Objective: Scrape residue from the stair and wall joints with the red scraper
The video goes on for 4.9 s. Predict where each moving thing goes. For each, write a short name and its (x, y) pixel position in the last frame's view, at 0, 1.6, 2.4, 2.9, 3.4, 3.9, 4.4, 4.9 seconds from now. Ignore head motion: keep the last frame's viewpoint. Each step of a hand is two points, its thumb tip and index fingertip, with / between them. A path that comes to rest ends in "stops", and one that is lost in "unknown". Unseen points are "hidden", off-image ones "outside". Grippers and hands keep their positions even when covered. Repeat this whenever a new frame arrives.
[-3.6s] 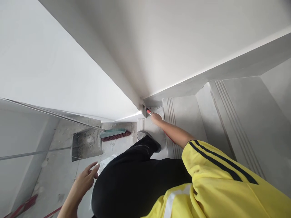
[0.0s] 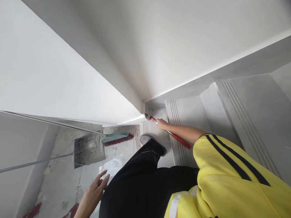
red-handled scraper: (167, 131) (168, 133) (169, 131) (168, 132) (168, 135) (168, 119) (171, 104) (173, 100)
left hand: (110, 183)/(111, 177) (108, 185)/(111, 178) (106, 186)/(110, 177) (106, 186)/(110, 177) (105, 184)/(110, 176) (96, 193)/(100, 181) (102, 193)/(106, 184) (103, 193)/(108, 183)
right hand: (158, 124)/(157, 121) (158, 128)/(157, 125) (158, 128)/(157, 126) (156, 128)/(157, 126) (156, 130)/(156, 127) (158, 122)/(160, 119) (158, 113)/(160, 108) (158, 111)/(160, 107)

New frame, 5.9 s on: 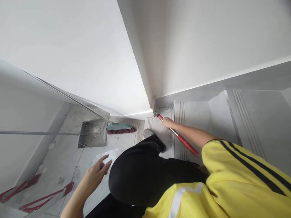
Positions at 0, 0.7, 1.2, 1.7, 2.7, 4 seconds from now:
red-handled scraper: (174, 131) (167, 134) (166, 130) (170, 129) (171, 125) (172, 127)
left hand: (103, 170)/(111, 163) (108, 170)/(113, 162) (109, 170)/(114, 161) (109, 166)/(114, 158) (104, 169)/(110, 162) (106, 168)/(113, 161)
right hand: (161, 122)/(163, 122) (157, 123)/(159, 124) (156, 120)/(157, 123) (157, 120)/(159, 121) (159, 118)/(161, 119) (160, 122)/(163, 123)

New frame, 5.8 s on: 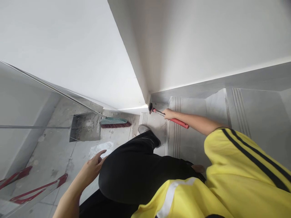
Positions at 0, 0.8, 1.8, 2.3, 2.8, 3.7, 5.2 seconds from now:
red-handled scraper: (168, 117) (168, 119) (169, 118) (170, 117) (169, 117) (170, 113) (168, 110)
right hand: (166, 120)/(163, 118) (164, 121)/(162, 120) (165, 120)/(163, 119) (166, 119)/(162, 118) (165, 119)/(162, 118) (166, 115)/(162, 114) (163, 112)/(163, 111)

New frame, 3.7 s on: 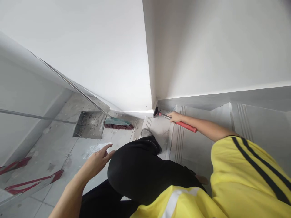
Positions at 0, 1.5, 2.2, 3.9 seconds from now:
red-handled scraper: (174, 120) (172, 117) (175, 114) (173, 131)
left hand: (107, 156)/(114, 152) (104, 156)/(111, 152) (103, 157)/(111, 152) (99, 164)/(108, 158)
right hand: (170, 122)/(166, 121) (167, 118)/(167, 117) (171, 115)/(170, 115) (166, 127)/(166, 129)

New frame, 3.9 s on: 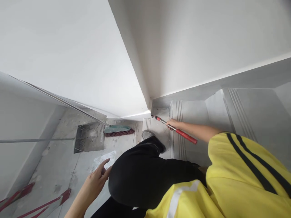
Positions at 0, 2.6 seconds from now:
red-handled scraper: (173, 128) (161, 128)
left hand: (104, 176)/(113, 168) (112, 169)/(117, 159)
right hand: (166, 125)/(166, 126) (158, 122)/(158, 121)

